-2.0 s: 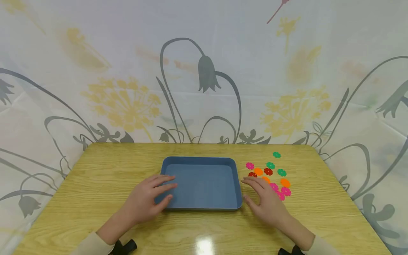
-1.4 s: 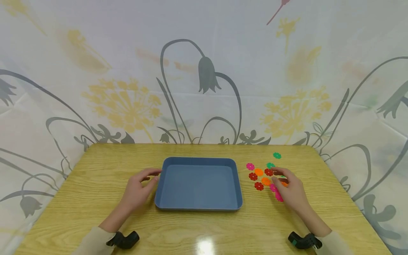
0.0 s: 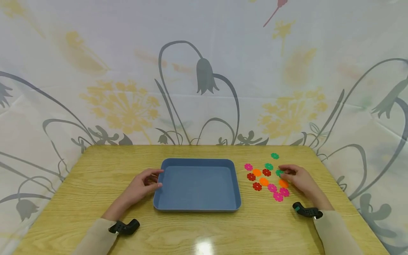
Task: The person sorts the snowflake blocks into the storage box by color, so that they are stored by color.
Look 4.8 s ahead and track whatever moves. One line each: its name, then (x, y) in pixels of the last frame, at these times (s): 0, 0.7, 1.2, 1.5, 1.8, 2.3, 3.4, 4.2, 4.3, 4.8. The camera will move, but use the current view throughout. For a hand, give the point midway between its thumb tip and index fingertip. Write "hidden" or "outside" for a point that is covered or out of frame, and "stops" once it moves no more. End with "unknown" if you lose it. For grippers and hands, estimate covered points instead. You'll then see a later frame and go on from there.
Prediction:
green snowflake block: (280, 173) (280, 172) (282, 172) (282, 173) (282, 167) (262, 160) (198, 162) (177, 167) (177, 169) (177, 174)
right hand: (280, 170) (279, 171) (284, 168) (284, 167) (283, 164) (262, 159) (201, 161) (180, 167) (180, 169) (179, 173)

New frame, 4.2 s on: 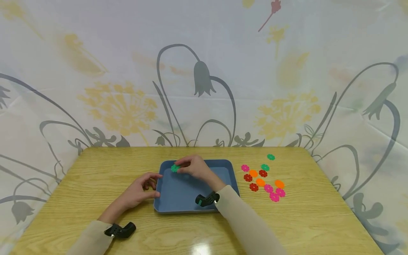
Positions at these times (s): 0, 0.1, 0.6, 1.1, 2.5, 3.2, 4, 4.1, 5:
right hand: (178, 168) (178, 170) (176, 174) (176, 177) (205, 155) (262, 159) (266, 164) stops

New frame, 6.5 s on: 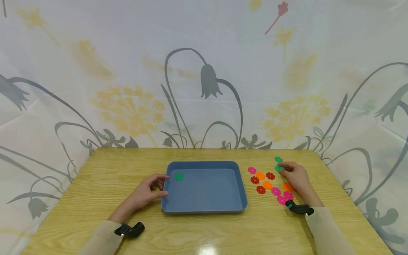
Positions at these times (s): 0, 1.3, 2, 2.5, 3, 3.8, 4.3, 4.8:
green snowflake block: (279, 168) (261, 162) (232, 167) (210, 175) (194, 182) (181, 186) stops
right hand: (280, 165) (261, 162) (233, 166) (212, 174) (196, 180) (183, 185) stops

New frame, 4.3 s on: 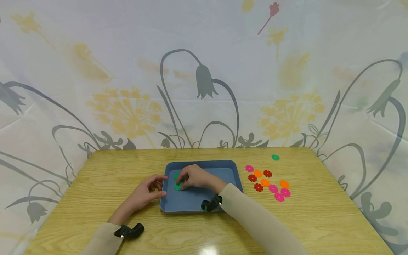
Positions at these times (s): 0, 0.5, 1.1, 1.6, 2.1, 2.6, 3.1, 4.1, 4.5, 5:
right hand: (181, 186) (180, 186) (179, 186) (182, 182) (210, 165) (252, 152) (275, 154) (276, 158) (274, 159) (280, 155)

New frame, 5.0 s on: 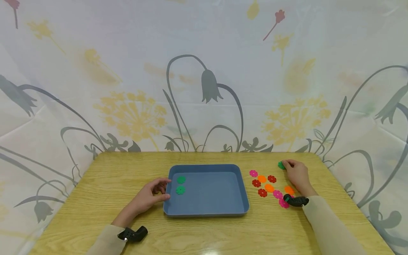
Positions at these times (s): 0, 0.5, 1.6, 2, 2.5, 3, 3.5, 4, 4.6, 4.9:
green snowflake block: (282, 165) (274, 162) (232, 168) (215, 175) (199, 189) (182, 199) (180, 203) stops
right hand: (284, 160) (276, 157) (234, 169) (218, 177) (199, 187) (185, 195) (181, 199) (181, 198) (186, 195) (196, 188)

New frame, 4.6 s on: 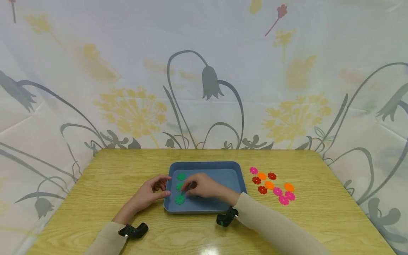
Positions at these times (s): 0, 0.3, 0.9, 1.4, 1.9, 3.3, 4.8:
red snowflake block: (272, 176) (272, 176) (272, 176) (272, 176) (272, 176) (274, 174) (263, 168)
right hand: (186, 192) (197, 185) (234, 171) (264, 167) (273, 171) (271, 175) (263, 168)

